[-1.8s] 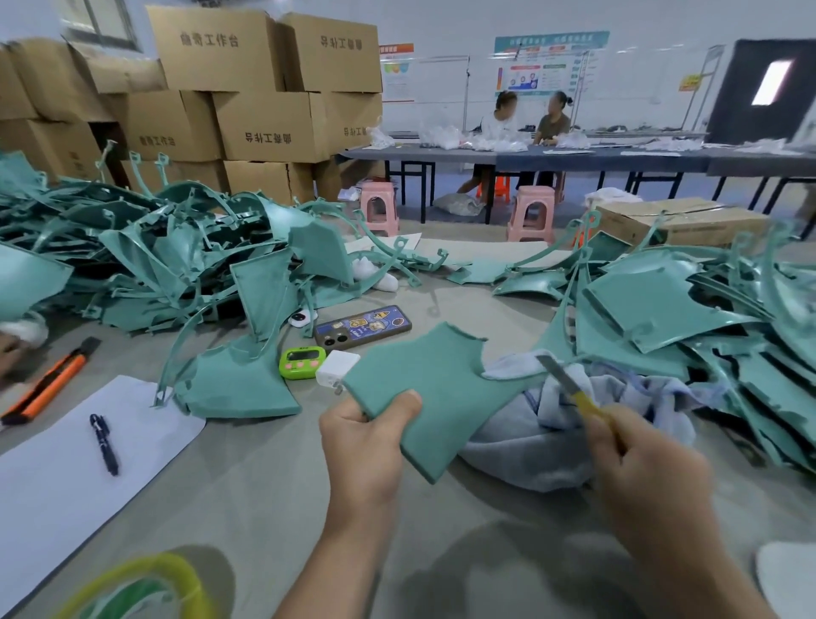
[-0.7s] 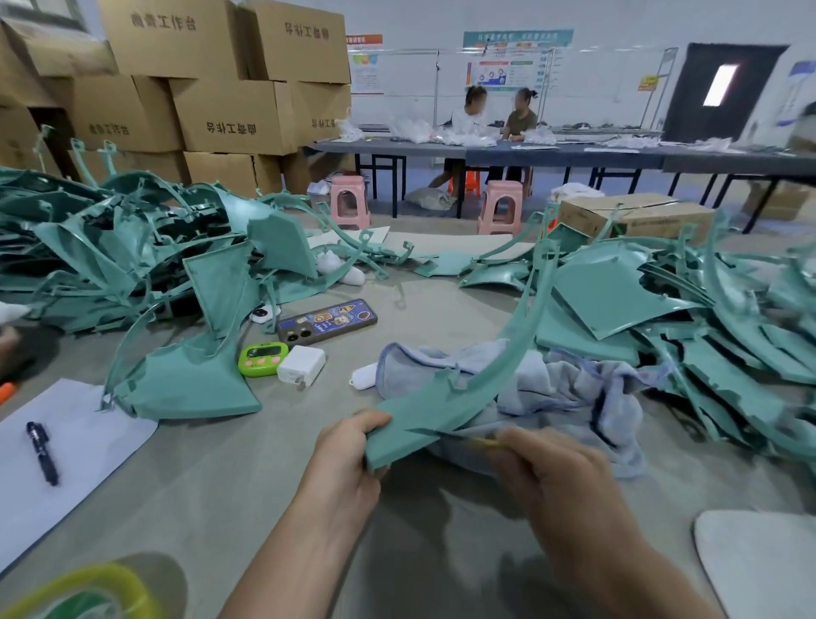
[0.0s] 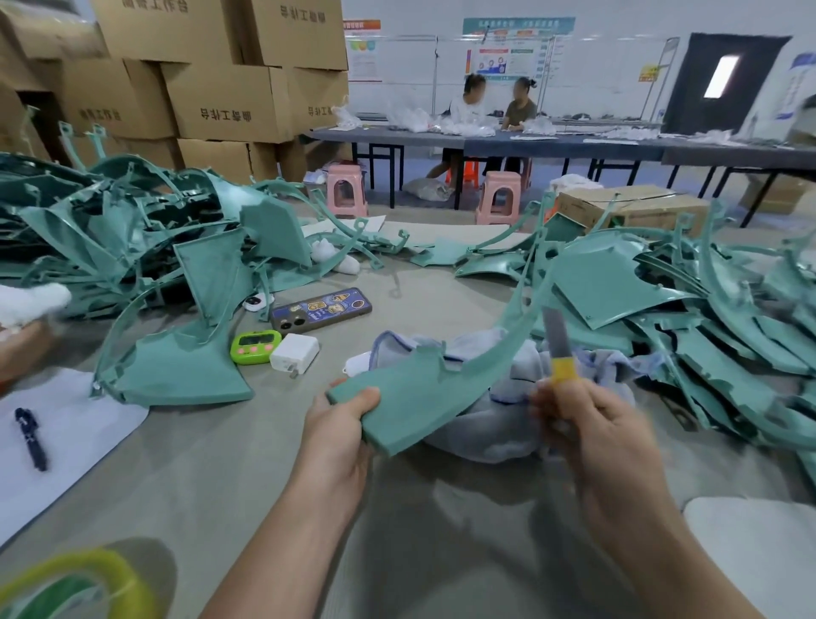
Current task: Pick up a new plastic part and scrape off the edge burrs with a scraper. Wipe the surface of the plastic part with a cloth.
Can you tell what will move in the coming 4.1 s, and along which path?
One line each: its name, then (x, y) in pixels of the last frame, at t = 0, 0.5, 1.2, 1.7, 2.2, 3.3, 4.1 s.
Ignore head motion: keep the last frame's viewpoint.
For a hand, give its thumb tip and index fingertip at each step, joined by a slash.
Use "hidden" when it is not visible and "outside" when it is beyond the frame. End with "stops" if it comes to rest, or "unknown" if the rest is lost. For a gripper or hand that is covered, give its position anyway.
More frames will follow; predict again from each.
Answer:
green plastic part with curved arm: (427, 393) (493, 502) (412, 398) (402, 398) (420, 418) (439, 418) (447, 471)
yellow-handled scraper: (561, 360) (505, 388) (510, 368) (492, 409) (436, 442) (471, 431) (466, 494)
left hand: (378, 393)/(372, 376) (447, 440)/(454, 424) (381, 412)/(388, 422) (397, 425)/(426, 427) (421, 437)/(436, 438) (401, 395)/(414, 379) (432, 425)/(436, 397)
right hand: (551, 380)/(536, 396) (508, 401)/(501, 430) (521, 383)/(518, 421) (498, 409)/(493, 422) (443, 446)/(449, 466) (471, 444)/(471, 470) (485, 439)/(464, 438)

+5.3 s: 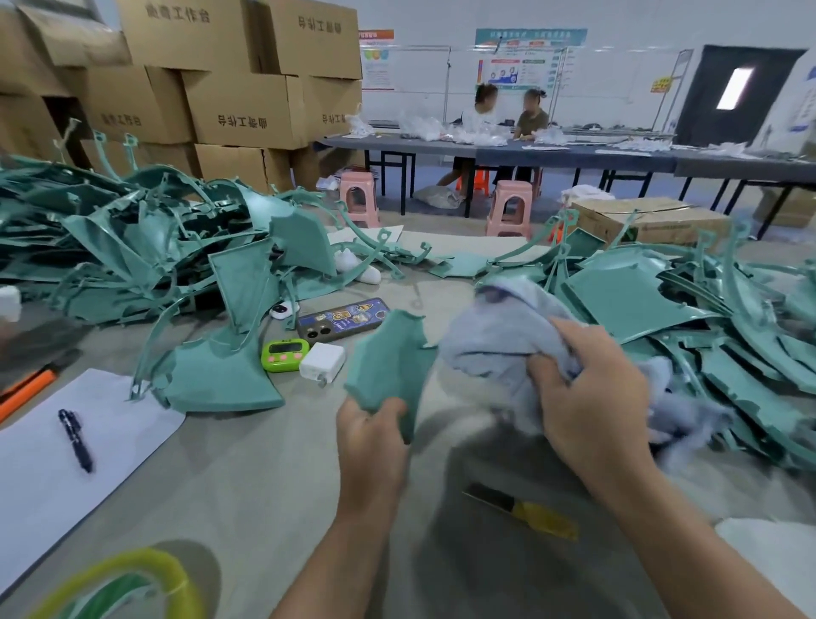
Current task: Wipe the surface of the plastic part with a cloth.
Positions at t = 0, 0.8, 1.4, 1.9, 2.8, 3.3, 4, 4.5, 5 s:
green plastic part with curved arm: (393, 368) (418, 389) (428, 391) (397, 391) (391, 391) (412, 398) (436, 406) (414, 401) (406, 404)
yellow-handled scraper: (523, 510) (523, 510) (523, 510) (523, 510) (532, 510) (546, 419) (560, 383) (581, 384) (551, 453)
gray-blue cloth: (535, 357) (563, 443) (498, 420) (600, 402) (647, 391) (647, 391) (647, 391) (647, 391) (622, 394)
left hand: (398, 406)/(404, 394) (431, 430)/(439, 425) (425, 431)/(426, 435) (378, 385)/(370, 385) (364, 392)/(363, 380) (385, 404)/(385, 404) (399, 417)/(398, 415) (384, 408)/(386, 405) (377, 391)/(376, 386)
right hand: (535, 353)/(536, 324) (451, 367)/(460, 359) (504, 367)/(501, 367) (628, 383)/(623, 381) (538, 520)/(534, 505) (515, 427)/(536, 424) (535, 380)/(553, 398) (554, 399)/(571, 414) (585, 421)/(623, 389)

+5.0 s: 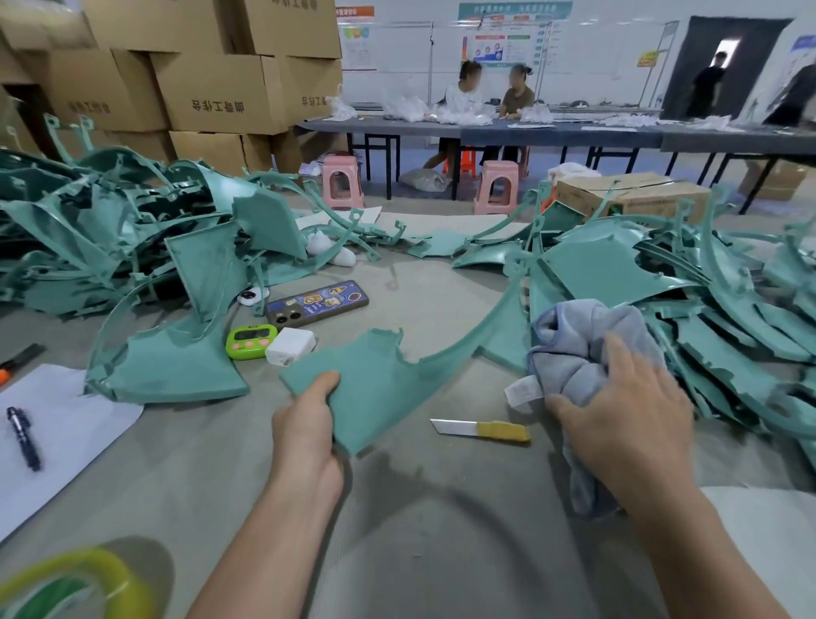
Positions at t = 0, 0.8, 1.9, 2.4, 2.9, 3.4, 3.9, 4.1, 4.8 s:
green plastic part with curved arm: (374, 387) (371, 340) (394, 341) (384, 338) (428, 405) (348, 370) (374, 343) (366, 375) (389, 373)
gray-blue cloth: (581, 364) (408, 371) (411, 393) (419, 405) (414, 394) (409, 380) (434, 385) (431, 392) (423, 432)
left hand: (343, 374)/(342, 369) (363, 357)/(391, 368) (400, 361)/(421, 377) (369, 346)/(392, 340) (374, 366)/(371, 363) (364, 361)/(393, 373) (327, 340)/(383, 356) (327, 340)/(396, 349) (380, 382)/(383, 367)
right hand: (558, 397)/(596, 362) (387, 460)/(376, 361) (427, 409)/(415, 332) (429, 413)/(422, 339) unknown

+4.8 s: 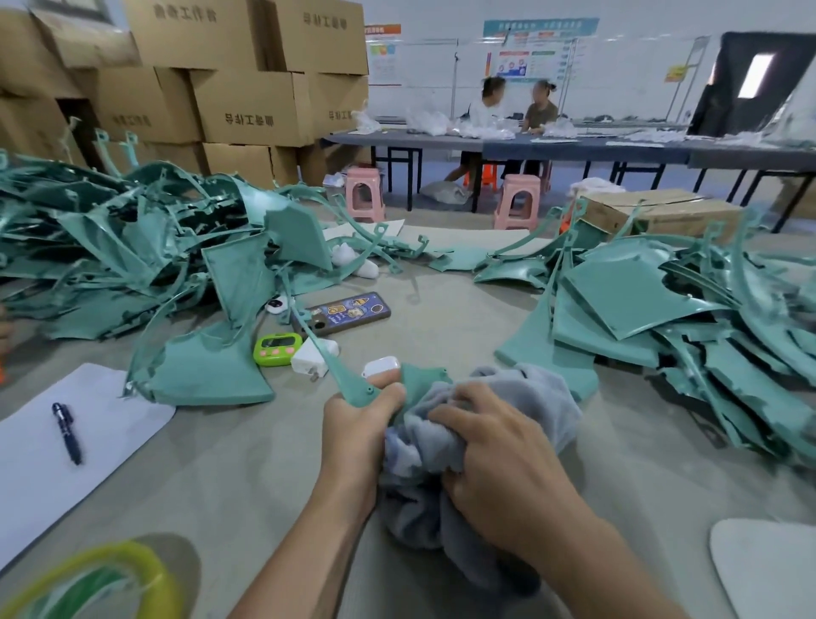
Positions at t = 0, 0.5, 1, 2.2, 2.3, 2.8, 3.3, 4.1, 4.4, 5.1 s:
green plastic part with curved arm: (411, 385) (424, 466) (443, 549) (438, 545) (440, 548) (432, 548) (438, 489) (449, 400) (425, 380) (434, 347)
gray-blue cloth: (453, 447) (540, 387) (466, 411) (490, 401) (490, 398) (474, 392) (529, 387) (558, 380) (546, 372) (516, 413)
left hand: (402, 394)/(405, 379) (406, 369)/(404, 386) (450, 441)/(421, 452) (441, 433)/(401, 441) (445, 433)/(404, 442) (435, 436)/(403, 448) (404, 381)/(382, 426) (436, 459)/(466, 395) (423, 410)/(434, 370) (405, 373)/(440, 368)
right hand: (443, 462)/(417, 425) (562, 375)/(576, 340) (475, 416)/(448, 402) (504, 389)/(474, 362) (506, 386)/(472, 360) (462, 410)/(427, 391) (580, 387)/(594, 313) (480, 390)/(487, 363) (492, 380)/(500, 348) (440, 399)/(432, 396)

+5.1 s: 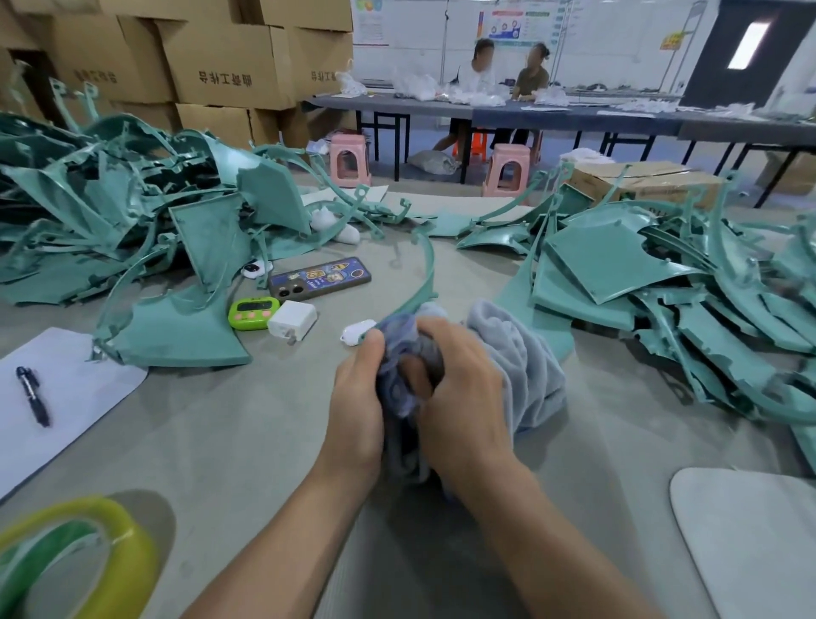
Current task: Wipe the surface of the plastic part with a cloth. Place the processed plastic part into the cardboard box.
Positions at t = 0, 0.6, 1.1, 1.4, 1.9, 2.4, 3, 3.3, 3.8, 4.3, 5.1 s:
green plastic part with curved arm: (411, 306) (391, 329) (407, 354) (415, 345) (388, 311) (377, 314) (395, 366) (402, 382) (394, 392) (480, 418) hidden
gray-blue cloth: (491, 370) (486, 363) (481, 398) (463, 389) (477, 378) (478, 374) (557, 375) stops
left hand: (380, 331)/(417, 328) (365, 322)/(400, 338) (372, 335)/(374, 335) (411, 329)/(437, 337) (374, 315)/(426, 369) (372, 323)/(409, 373) (378, 362)/(378, 357) (386, 372)/(385, 401) (381, 383)/(391, 374) (406, 354)/(449, 352) unknown
right hand: (416, 358)/(406, 353) (419, 384)/(416, 392) (439, 365)/(425, 333) (449, 347)/(440, 360) (406, 402)/(383, 376) (410, 400)/(369, 337) (453, 408)/(427, 324) (401, 383)/(435, 322) (417, 386)/(427, 325) (537, 435)/(504, 414) unknown

